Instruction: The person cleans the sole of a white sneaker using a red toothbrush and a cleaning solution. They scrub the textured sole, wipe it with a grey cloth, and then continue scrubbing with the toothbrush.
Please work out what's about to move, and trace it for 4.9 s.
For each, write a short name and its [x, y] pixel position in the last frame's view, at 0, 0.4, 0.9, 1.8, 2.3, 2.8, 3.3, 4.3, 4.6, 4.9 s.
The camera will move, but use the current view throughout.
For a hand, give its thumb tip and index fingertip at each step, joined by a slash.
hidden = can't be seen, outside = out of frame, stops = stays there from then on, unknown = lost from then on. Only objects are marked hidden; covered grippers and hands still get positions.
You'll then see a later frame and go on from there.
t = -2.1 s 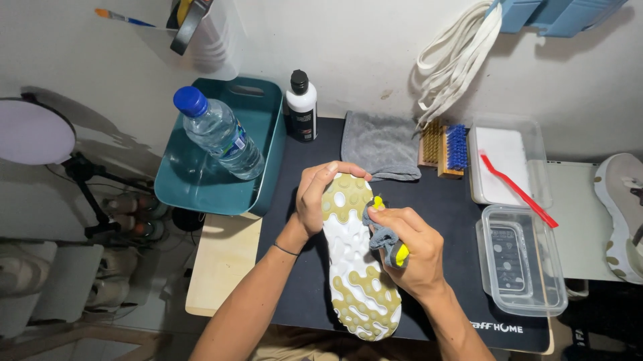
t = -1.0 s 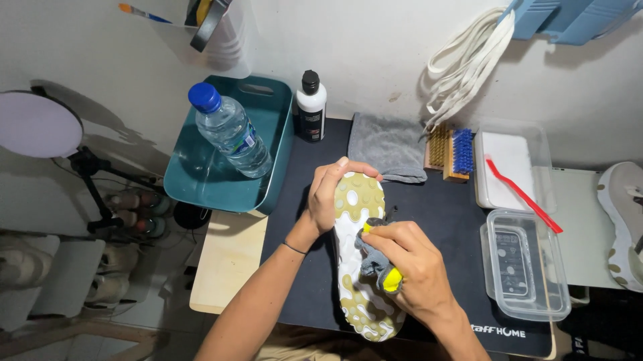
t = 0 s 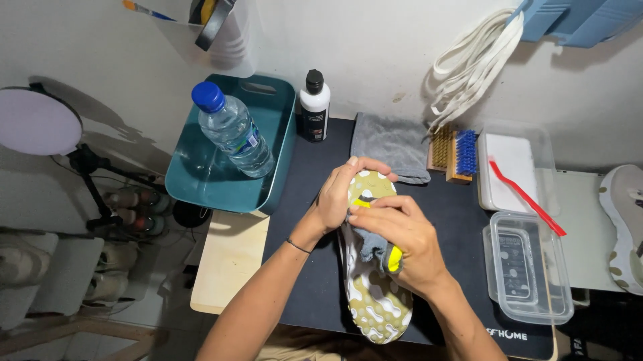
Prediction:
white sneaker with olive tread: [368, 259] [367, 261] [371, 260] [370, 260] [367, 259] [357, 245] [363, 232] [388, 184] [380, 186] [372, 189]
grey cloth with yellow backing: [377, 249] [383, 270] [401, 259] [411, 247] [421, 244] [416, 179] [426, 186] stops
left hand: [357, 164]/[394, 174] [353, 164]/[385, 182] [352, 162]/[386, 180] [343, 163]/[378, 180] [341, 159]/[377, 178] [309, 148]/[354, 159] [308, 151]/[347, 156] [358, 176]/[351, 129] [356, 165]/[354, 130] [356, 163]/[356, 131]
right hand: [355, 239]/[353, 222] [361, 272]/[357, 256] [384, 262]/[387, 238] [393, 234]/[393, 231] [408, 232]/[405, 226] [417, 165]/[433, 150] [409, 232]/[420, 206] [355, 236]/[428, 195] [346, 240]/[402, 197] [345, 241]/[398, 197]

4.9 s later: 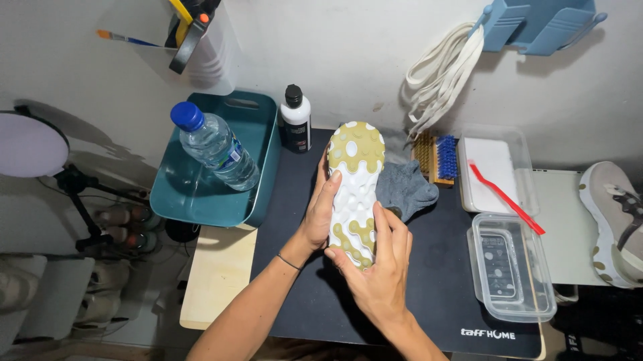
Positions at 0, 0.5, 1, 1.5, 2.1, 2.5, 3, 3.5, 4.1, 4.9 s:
red toothbrush: [506, 199] [506, 199] [506, 199] [500, 185] [502, 180] [507, 184] [499, 192] [500, 197] [500, 193] [505, 186]
left hand: [337, 173]/[338, 142] [336, 173]/[338, 142] [330, 171]/[338, 143] [353, 173]/[357, 138] [347, 173]/[356, 144] stops
right hand: [330, 250]/[379, 205] [391, 219]/[388, 207] [396, 236]/[394, 233] [491, 200]/[489, 198] [507, 193]/[500, 187] [509, 191]/[506, 186] [499, 197]/[496, 193] [499, 200]/[496, 198] [499, 198]/[497, 195] [507, 196]/[505, 189]

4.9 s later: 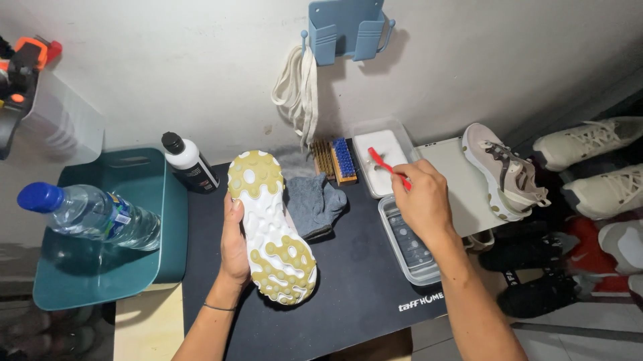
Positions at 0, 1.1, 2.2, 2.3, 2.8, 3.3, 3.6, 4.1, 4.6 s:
red toothbrush: [391, 169] [406, 178] [407, 183] [402, 189] [423, 183] [432, 236] [424, 231] [423, 232] [414, 231]
right hand: [397, 177]/[394, 171] [415, 200]/[416, 190] [407, 203]/[413, 199] [399, 213]/[405, 206] [426, 203]/[430, 192] [438, 247]/[435, 239] [434, 243]/[426, 233] [428, 246]/[425, 234] [422, 247]/[421, 235]

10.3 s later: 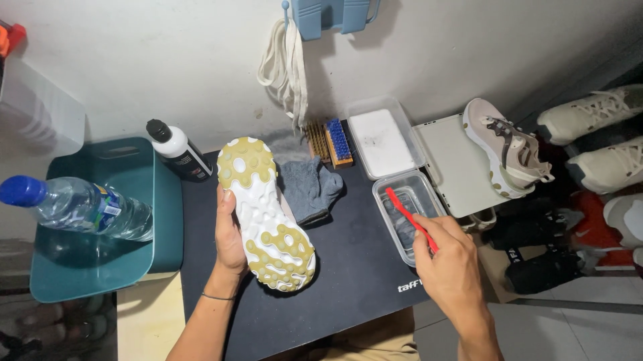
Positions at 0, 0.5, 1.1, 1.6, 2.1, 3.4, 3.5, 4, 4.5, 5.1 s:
white sneaker with olive tread: [261, 214] [262, 214] [262, 213] [262, 213] [264, 213] [266, 222] [268, 222] [268, 223] [269, 222] [277, 223]
red toothbrush: [412, 220] [418, 224] [430, 248] [421, 245] [341, 215] [274, 212] [276, 213] [275, 214] [275, 214] [357, 191]
left hand: [231, 193]/[241, 165] [231, 193]/[241, 165] [230, 193]/[240, 165] [231, 194]/[241, 165] [225, 187]/[257, 168] [250, 193]/[265, 171] [250, 191]/[264, 167] [252, 189]/[266, 165] [256, 188]/[270, 167] [257, 192]/[281, 174]
right hand: [420, 235]/[414, 216] [426, 238]/[419, 220] [432, 264]/[431, 245] [427, 261]/[425, 242] [355, 228]/[349, 224] [272, 205]/[286, 208] [273, 207]/[287, 211] [271, 207]/[285, 213] [271, 208]/[284, 214] [364, 198]/[360, 189]

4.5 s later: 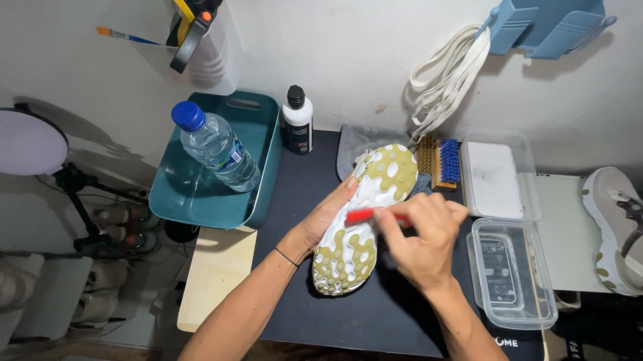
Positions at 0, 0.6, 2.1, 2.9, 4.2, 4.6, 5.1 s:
red toothbrush: [377, 215] [467, 223] [393, 233] [364, 234] [387, 212] [362, 236] [364, 234]
left hand: [366, 182]/[379, 165] [360, 186]/[382, 175] [371, 177]/[399, 194] [358, 182]/[391, 192] [361, 185]/[387, 185] stops
right hand: [375, 207]/[386, 219] [475, 233]/[471, 223] [398, 239]/[394, 231] [369, 239]/[371, 233] [394, 220]/[394, 213] [368, 243]/[368, 233] [368, 242]/[368, 231]

